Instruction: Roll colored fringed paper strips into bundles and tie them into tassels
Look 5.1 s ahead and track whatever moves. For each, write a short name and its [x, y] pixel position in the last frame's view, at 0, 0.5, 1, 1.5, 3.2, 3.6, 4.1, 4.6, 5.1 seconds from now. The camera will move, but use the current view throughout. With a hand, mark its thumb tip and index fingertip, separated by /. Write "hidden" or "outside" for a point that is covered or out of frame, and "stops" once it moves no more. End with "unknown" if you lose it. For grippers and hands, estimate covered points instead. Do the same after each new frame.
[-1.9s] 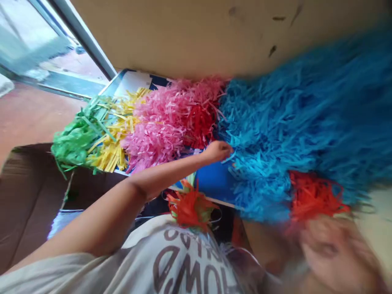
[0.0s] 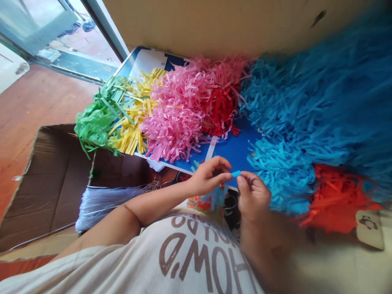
blue paper tassel: [217, 194] [215, 195] [215, 194] [218, 197] hidden [203, 197] stops
red fringed paper tassel: hidden hidden hidden hidden hidden hidden [220, 88] [216, 83] [294, 4]
left hand: [236, 177]/[232, 172] [236, 173]/[230, 174] [236, 175]/[229, 177] [233, 178]/[234, 176] [220, 206]/[215, 205] [228, 102]/[231, 95] [208, 66]/[204, 66] [207, 68]/[208, 63] [231, 123]/[229, 120]

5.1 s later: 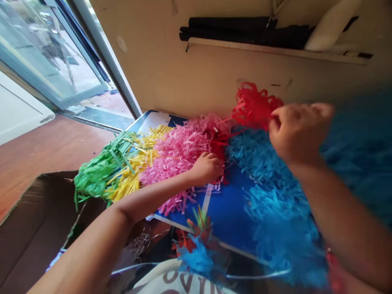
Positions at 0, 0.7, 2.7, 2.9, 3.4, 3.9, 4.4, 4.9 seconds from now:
red fringed paper tassel: [254, 109] [245, 185] [233, 204] [231, 212] [237, 213] [232, 212] [235, 212] [236, 212]
left hand: [226, 174]/[224, 171] [262, 180]/[259, 191] [212, 192]/[222, 189] [215, 195]/[225, 193] [230, 243]/[237, 222] [219, 216]/[221, 211] [226, 204]/[223, 206] [227, 202]/[220, 204]
right hand: [272, 112]/[271, 113] [263, 194]/[260, 193] unknown

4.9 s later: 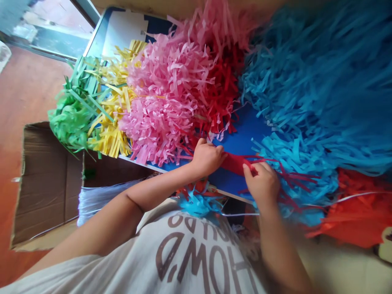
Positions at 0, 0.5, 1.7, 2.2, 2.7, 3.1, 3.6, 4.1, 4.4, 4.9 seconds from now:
red fringed paper tassel: [235, 163] [236, 163] [235, 159] [236, 157] [235, 156] [230, 155] [233, 160] [232, 160] [236, 160] [237, 157]
left hand: [226, 154]/[218, 155] [226, 154]/[223, 151] [223, 153]/[214, 156] [223, 151]/[218, 151] [228, 162]/[226, 156] [222, 155]/[221, 156] [217, 155]/[214, 154] [216, 153]/[210, 155] [220, 156]/[220, 154] [232, 158]/[228, 158]
right hand: [246, 164]/[249, 172] [250, 163]/[255, 164] [250, 161]/[250, 167] [249, 157]/[255, 162] [243, 163]/[241, 164] [239, 161]/[237, 162] [250, 165]/[249, 168] [249, 163]/[251, 168] [249, 162]/[248, 164] [240, 159]/[240, 160]

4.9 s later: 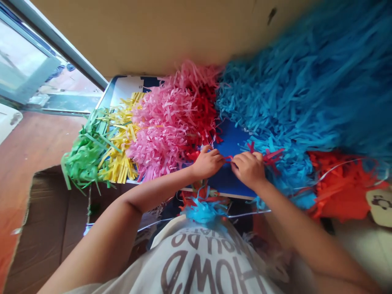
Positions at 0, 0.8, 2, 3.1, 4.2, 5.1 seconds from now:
red fringed paper tassel: [228, 159] [224, 169] [224, 170] [223, 168] [207, 182] [199, 192]
left hand: [225, 161]/[223, 162] [210, 168]/[210, 169] [212, 168]/[209, 169] [221, 164]/[221, 163] [214, 159]/[217, 159] [216, 165]/[217, 165]
right hand: [231, 160]/[232, 162] [238, 169]/[237, 172] [238, 168]/[239, 172] [225, 162]/[222, 166] [225, 152]/[228, 151] [221, 167]/[222, 163]

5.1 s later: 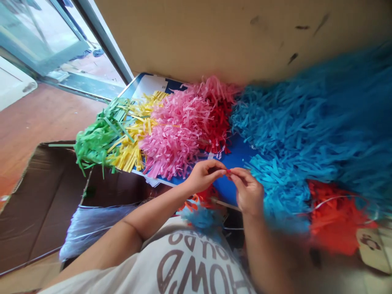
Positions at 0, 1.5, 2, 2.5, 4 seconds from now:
red fringed paper tassel: [206, 194] [207, 199] [210, 199] [219, 201] [219, 198]
white string: [234, 229] [234, 229] [234, 229] [234, 229] [277, 218]
left hand: [229, 171]/[228, 172] [231, 190]/[230, 187] [233, 185]/[230, 183] [233, 186]/[233, 186] [236, 186]/[231, 188]
right hand: [232, 175]/[232, 172] [230, 186]/[232, 184] [232, 186]/[233, 181] [236, 187]/[234, 187] [383, 211]/[373, 205]

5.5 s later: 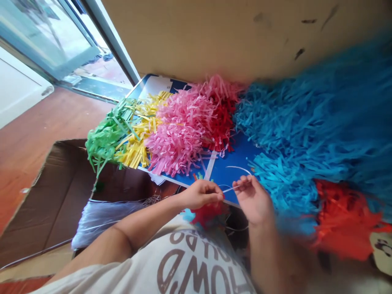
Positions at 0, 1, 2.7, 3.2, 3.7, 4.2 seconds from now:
red fringed paper tassel: [208, 212] [211, 203] [221, 208] stops
pink paper tassel: hidden hidden hidden [237, 19] [221, 182] [213, 207]
white string: [233, 188] [228, 185] hidden hidden [245, 170] [232, 176]
left hand: [227, 198]/[223, 203] [223, 182]/[218, 180] [240, 96]/[239, 95] [233, 18]/[232, 19] [229, 172]/[226, 169] [226, 188]/[221, 186]
right hand: [253, 176]/[251, 180] [231, 190]/[234, 184] unknown

